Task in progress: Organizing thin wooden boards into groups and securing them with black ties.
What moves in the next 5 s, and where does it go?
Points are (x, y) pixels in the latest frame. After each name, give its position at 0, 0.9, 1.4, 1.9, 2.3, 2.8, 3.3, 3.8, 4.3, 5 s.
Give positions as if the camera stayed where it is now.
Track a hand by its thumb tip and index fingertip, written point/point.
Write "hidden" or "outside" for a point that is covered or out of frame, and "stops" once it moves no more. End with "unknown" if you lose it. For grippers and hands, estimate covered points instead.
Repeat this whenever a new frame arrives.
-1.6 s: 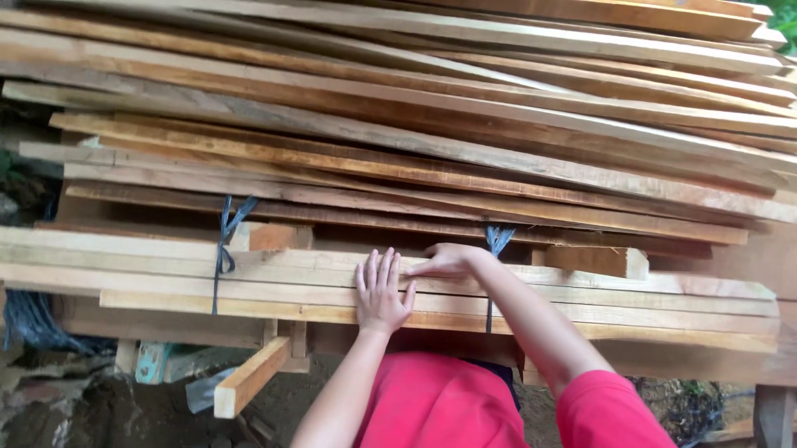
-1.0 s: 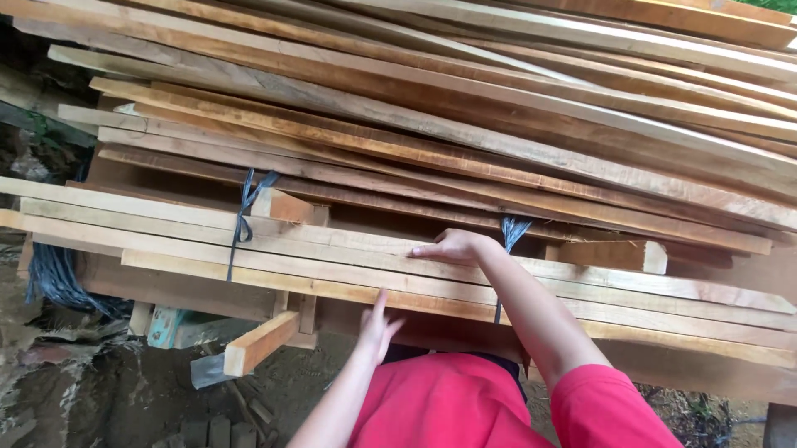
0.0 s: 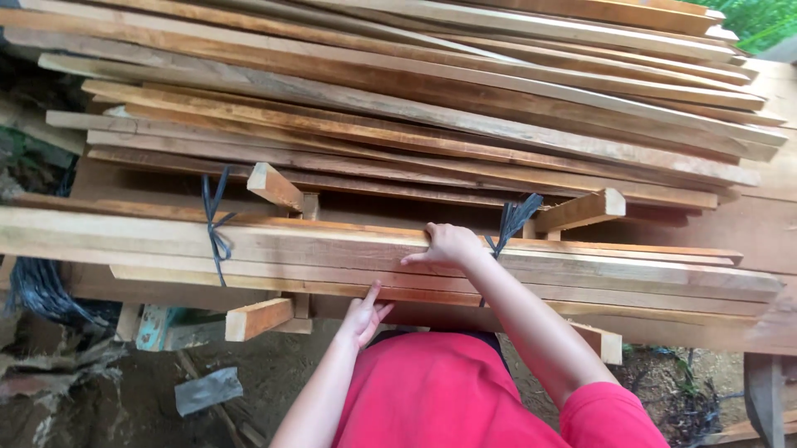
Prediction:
bundle of thin wooden boards with black ties: (374, 264) (374, 263) (378, 257) (381, 261) (395, 257) (388, 254) (377, 253) (374, 257) (375, 254) (387, 254)
left hand: (382, 275)/(379, 290) (379, 279)/(379, 266) (374, 274)/(376, 265) (368, 271)/(369, 260) (386, 299)/(388, 301) (372, 279)/(371, 224) (361, 268)/(367, 235) (373, 274)/(374, 230) (379, 274)/(370, 236) (340, 279)/(360, 274)
right hand: (404, 263)/(430, 239) (413, 282)/(421, 238) (418, 276)/(430, 236) (412, 283)/(423, 248) (413, 280)/(426, 243) (413, 270)/(428, 240) (411, 277)/(427, 243) (388, 253)/(421, 260) (398, 241)/(407, 251) (384, 227)/(401, 237)

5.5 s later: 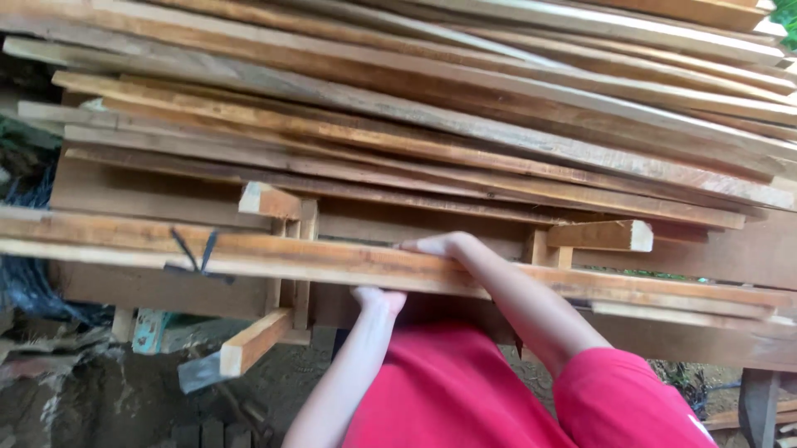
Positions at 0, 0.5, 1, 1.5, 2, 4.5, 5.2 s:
bundle of thin wooden boards with black ties: (392, 269) (387, 268) (391, 274) (404, 267) (398, 285) (394, 268) (390, 273)
left hand: (355, 289)/(372, 284) (339, 291)/(353, 287) (353, 285)/(364, 283) (400, 281)/(406, 279) (390, 319)/(392, 305) (401, 274)/(401, 282) (331, 272)/(344, 270)
right hand: (399, 250)/(419, 256) (397, 274)/(408, 238) (409, 298)/(416, 261) (433, 293)/(435, 254) (425, 318)/(422, 276) (411, 258)/(438, 259) (396, 260)/(419, 244)

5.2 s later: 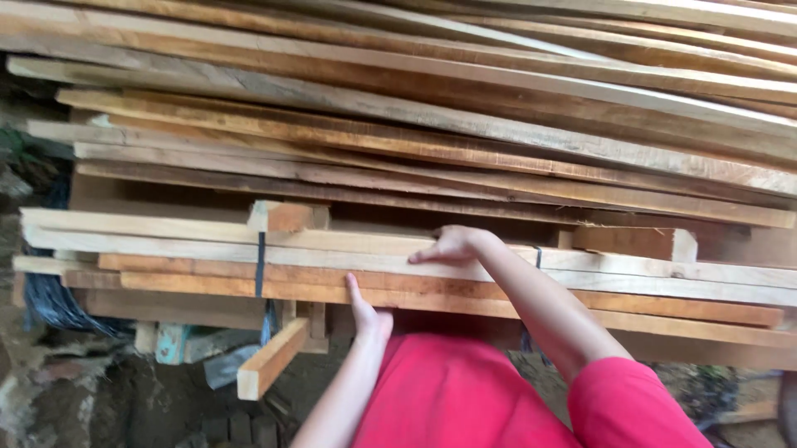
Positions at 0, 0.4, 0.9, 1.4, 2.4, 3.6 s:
bundle of thin wooden boards with black ties: (405, 273) (402, 272) (403, 270) (403, 271) (411, 273) (408, 291)
left hand: (345, 273)/(359, 270) (350, 274)/(372, 278) (367, 274)/(382, 270) (366, 275)/(378, 271) (382, 269)/(390, 281) (376, 292)/(389, 308)
right hand: (411, 261)/(434, 242) (417, 256)/(439, 248) (417, 254)/(445, 246) (421, 257)/(447, 243) (421, 261)/(439, 245) (421, 268)/(445, 255)

